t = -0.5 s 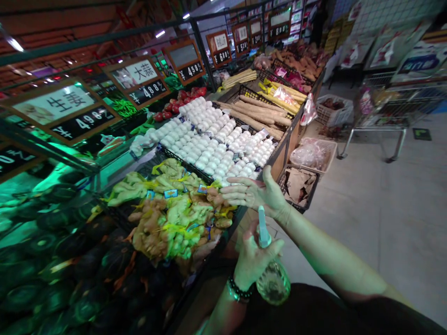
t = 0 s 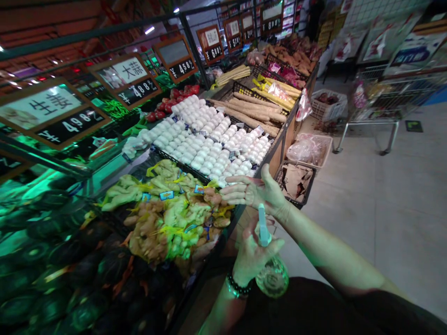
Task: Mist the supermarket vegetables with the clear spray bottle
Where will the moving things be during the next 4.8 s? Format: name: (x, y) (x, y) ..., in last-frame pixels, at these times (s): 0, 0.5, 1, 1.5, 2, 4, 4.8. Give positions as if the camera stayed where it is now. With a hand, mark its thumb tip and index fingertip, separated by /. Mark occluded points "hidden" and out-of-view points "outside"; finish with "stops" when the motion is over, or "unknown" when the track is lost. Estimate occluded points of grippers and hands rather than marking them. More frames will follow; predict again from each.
clear spray bottle with teal nozzle: (271, 271) (269, 265) (261, 257) (276, 267) (280, 264) (242, 208) (254, 205)
left hand: (284, 243)/(271, 221) (273, 231)/(264, 219) (269, 222)/(253, 207) (289, 235)/(274, 214) (285, 229)/(275, 215) (234, 181)/(217, 174) (246, 182)/(225, 168)
right hand: (264, 161)/(227, 183) (264, 167)/(233, 184) (270, 176)/(244, 187) (275, 160)/(242, 180) (275, 160)/(244, 180) (259, 209)/(246, 196) (261, 221)/(250, 201)

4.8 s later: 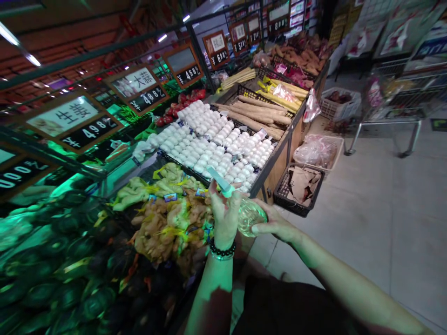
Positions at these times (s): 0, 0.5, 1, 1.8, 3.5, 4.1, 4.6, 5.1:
clear spray bottle with teal nozzle: (247, 213) (265, 175) (254, 164) (254, 146) (266, 137) (267, 144) (258, 159) (248, 149)
left hand: (237, 191)/(220, 175) (242, 196)/(250, 185) unknown
right hand: (252, 230)/(245, 207) (277, 189)/(259, 178) (260, 169)/(253, 154) (236, 129)/(238, 128) (249, 128)/(248, 126) (249, 140)/(244, 136) (241, 158)/(242, 154) (231, 147)/(232, 144)

